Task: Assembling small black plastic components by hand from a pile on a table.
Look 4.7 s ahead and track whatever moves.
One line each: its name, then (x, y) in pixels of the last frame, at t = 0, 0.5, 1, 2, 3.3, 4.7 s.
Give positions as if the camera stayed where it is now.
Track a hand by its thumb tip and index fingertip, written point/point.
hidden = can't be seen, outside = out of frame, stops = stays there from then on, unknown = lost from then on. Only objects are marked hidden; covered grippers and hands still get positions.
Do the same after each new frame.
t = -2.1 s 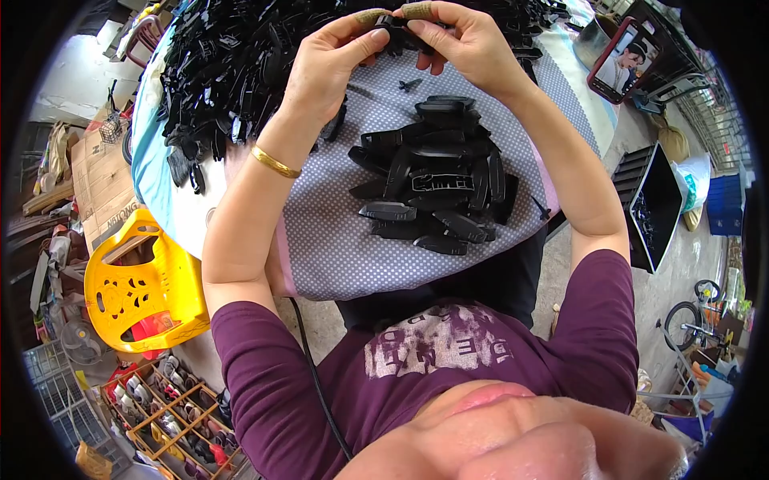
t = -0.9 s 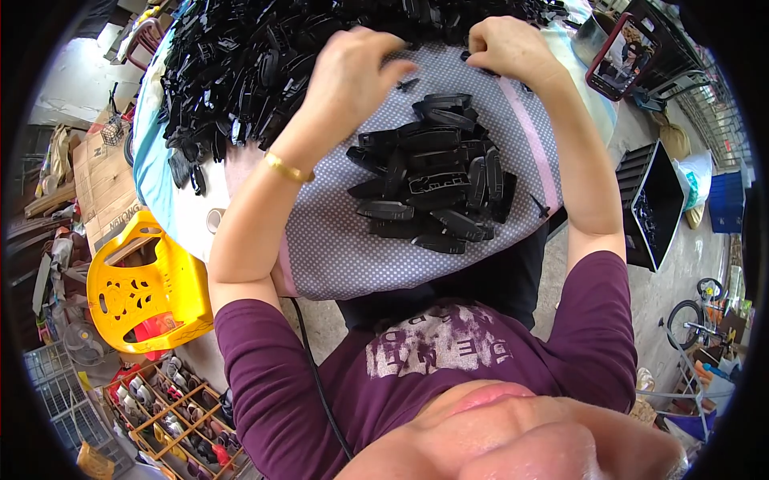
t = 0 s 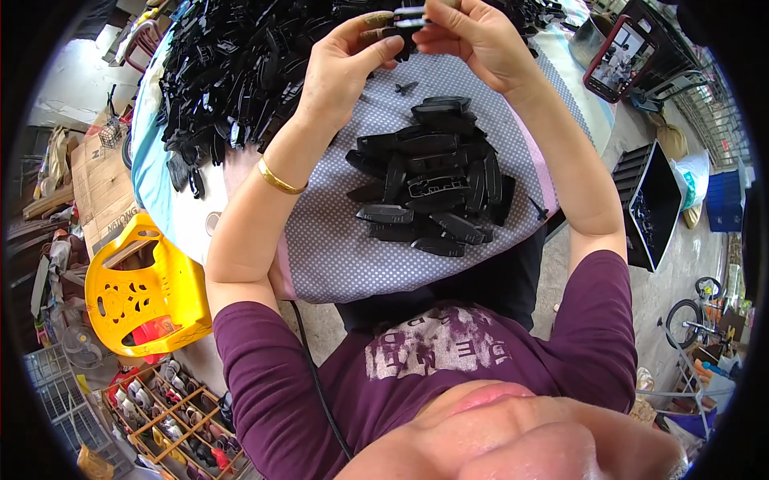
black plastic shell: (390, 32) (395, 34) (398, 42) (432, 161) (432, 161) hidden
black plastic clip frame: (410, 17) (394, 24) hidden hidden hidden hidden
black plastic shell: hidden hidden hidden hidden (390, 33) (450, 148)
left hand: (393, 44)/(389, 21) (370, 36)/(372, 15) (364, 30)/(379, 15) (365, 82)/(373, 49) (380, 42)/(377, 24) (442, 163)/(463, 125)
right hand: (424, 9)/(421, 12) (407, 25)/(397, 27) (386, 65)/(388, 53) (438, 57)/(443, 48) (400, 47)/(392, 22) (468, 13)/(465, 7)

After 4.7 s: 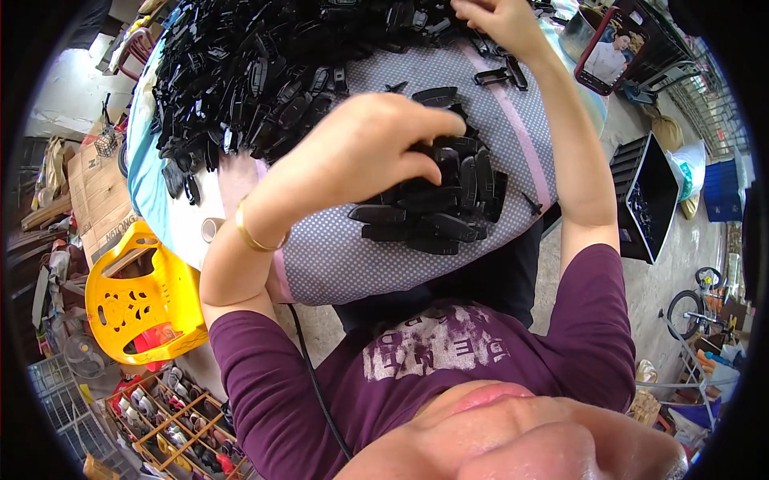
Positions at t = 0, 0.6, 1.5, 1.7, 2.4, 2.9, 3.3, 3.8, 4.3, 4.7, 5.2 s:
black plastic shell: (442, 144) (429, 153) (429, 153) (429, 153) hidden hidden hidden hidden hidden hidden hidden
black plastic shell: hidden (346, 74) (373, 31) (371, 34) (373, 44) (433, 113) (426, 124) hidden hidden hidden hidden
black plastic shell: hidden hidden hidden hidden hidden hidden hidden (359, 114) (351, 57) (366, 36) (378, 44)
black plastic clip frame: hidden hidden hidden hidden hidden hidden (453, 46) (391, 50) (371, 59) (366, 29) hidden
left hand: (434, 159)/(454, 121) (327, 83)/(348, 56) (355, 38)/(357, 14) (359, 43)/(359, 15) (343, 35)/(354, 10) (432, 133)/(451, 82) (326, 105)/(300, 102) (350, 113)/(348, 107) (334, 52)/(350, 30) (356, 50)/(356, 31) (354, 43)/(361, 21)
right hand: (457, 9)/(453, 4) (431, 20)/(427, 6) (386, 38)/(373, 29) (385, 39)/(371, 32) (367, 78)/(367, 58) (474, 35)/(462, 25) (456, 47)/(454, 33) (401, 64)/(387, 43) (377, 77)/(362, 45) (384, 58)/(374, 34) (369, 74)/(365, 45)

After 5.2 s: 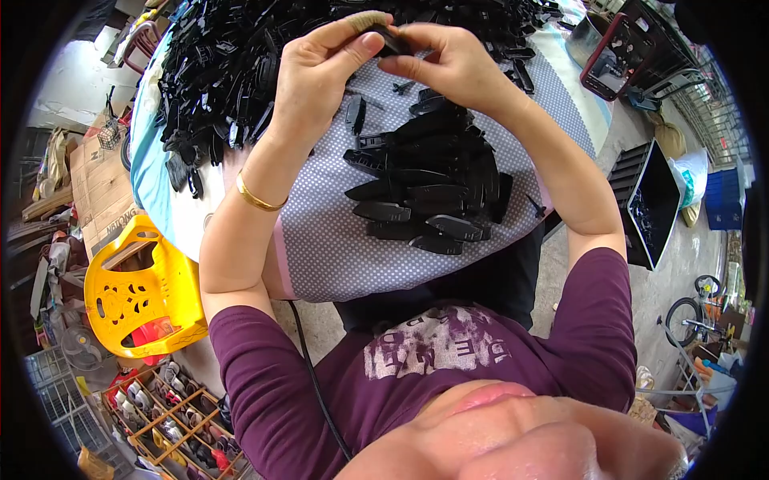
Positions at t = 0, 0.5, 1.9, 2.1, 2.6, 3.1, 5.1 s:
black plastic shell: (392, 42) (428, 126) (420, 145) (420, 145) (420, 145) (420, 145) hidden
black plastic clip frame: hidden (495, 80) (394, 41) (389, 36) (387, 34) hidden hidden
left hand: (370, 39)/(376, 18) (424, 139)/(457, 95) (373, 43)/(379, 25) (376, 49)/(370, 15) (372, 42)/(362, 7) (369, 42)/outside (369, 46)/(385, 25)
right hand: (383, 71)/(379, 42) (499, 79)/(483, 54) (397, 36)/(391, 38) (398, 34)/(388, 38) (391, 43)/(392, 37) (384, 72)/(384, 46) (401, 74)/(396, 57)

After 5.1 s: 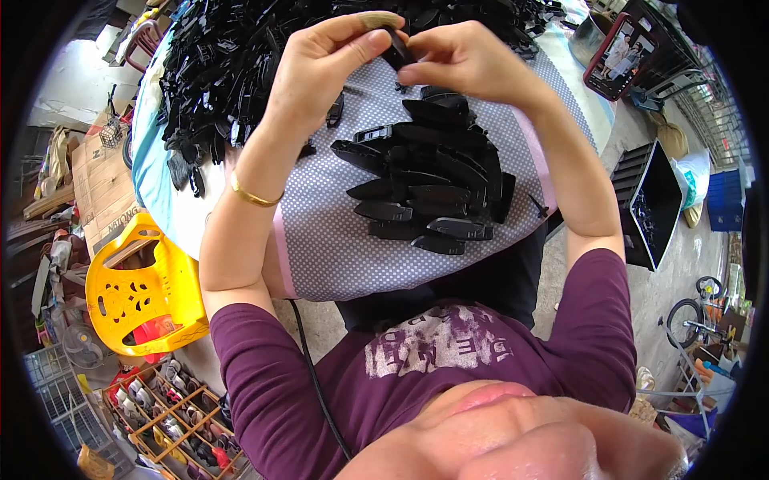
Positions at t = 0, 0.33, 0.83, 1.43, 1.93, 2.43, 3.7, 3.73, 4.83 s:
black plastic shell: (398, 49) (419, 132) (414, 162) stops
black plastic shell: hidden hidden (366, 85) (396, 40) (394, 44) (412, 58) (441, 143) stops
black plastic clip frame: hidden (523, 55) (428, 35) (399, 32) hidden hidden hidden hidden hidden
black plastic shell: hidden hidden hidden hidden hidden hidden (394, 31) (393, 31) (401, 50)
left hand: (379, 40)/(394, 21) (431, 144)/(447, 110) (369, 89)/(352, 73) (394, 52)/(384, 35) (377, 33)/(386, 20) (414, 75)/(433, 42) (371, 41)/(370, 22) (371, 41)/(371, 22) (372, 39)/(388, 21)
right hand: (410, 70)/(405, 53) (536, 51)/(521, 39) (438, 37)/(421, 25) (409, 43)/(402, 33) (387, 70)/(392, 43) (464, 57)/(468, 35) (405, 46)/(406, 24) (404, 47)/(406, 25) (390, 84)/(390, 65)

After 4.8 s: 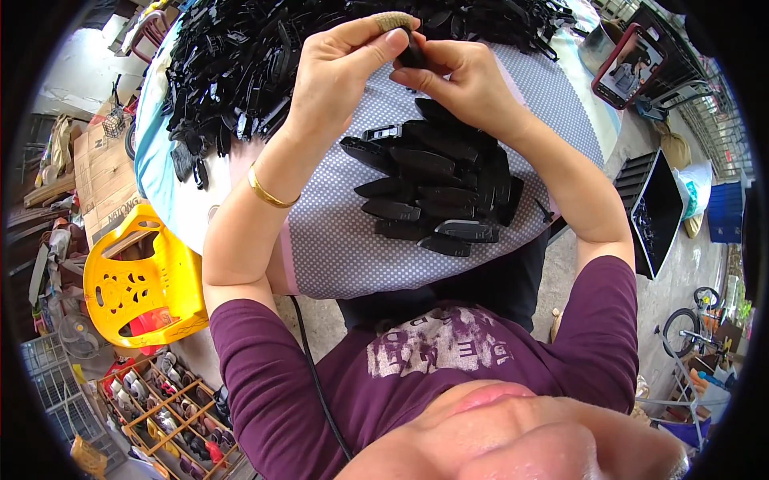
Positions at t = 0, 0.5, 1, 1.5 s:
black plastic shell: (411, 50) (449, 129) (441, 134) (441, 134)
black plastic clip frame: hidden (489, 29) (416, 61) (429, 57)
left hand: (386, 37)/(402, 20) (436, 149)/(455, 101) (347, 105)/(334, 55) (385, 76)/(410, 46)
right hand: (401, 83)/(401, 64) (491, 36)/(492, 27) (416, 81)/(429, 68) (435, 61)/(436, 59)

